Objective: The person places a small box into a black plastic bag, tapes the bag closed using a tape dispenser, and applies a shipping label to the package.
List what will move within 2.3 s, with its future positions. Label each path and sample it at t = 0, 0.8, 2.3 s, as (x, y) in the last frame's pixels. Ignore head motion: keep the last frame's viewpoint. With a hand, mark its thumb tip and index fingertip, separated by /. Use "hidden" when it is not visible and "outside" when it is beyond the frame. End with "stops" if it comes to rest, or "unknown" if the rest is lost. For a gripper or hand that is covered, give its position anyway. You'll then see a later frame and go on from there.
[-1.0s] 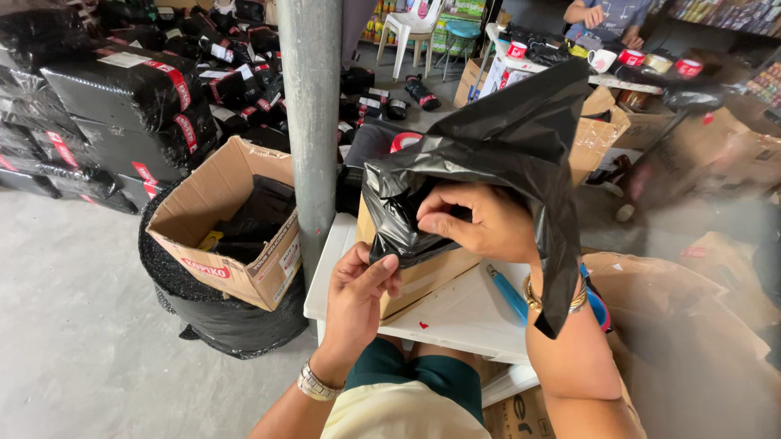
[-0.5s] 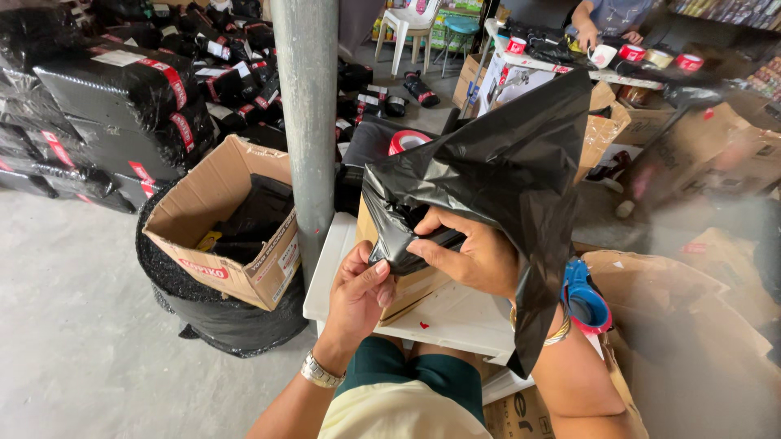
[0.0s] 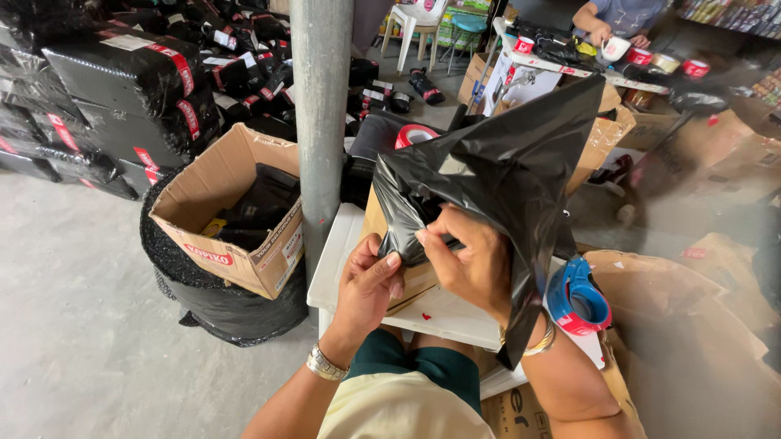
left hand: (392, 254)/(379, 261) (408, 264)/(390, 263) (418, 301)/(364, 218)
right hand: (423, 229)/(431, 235) (458, 242)/(455, 219) (529, 158)/(554, 152)

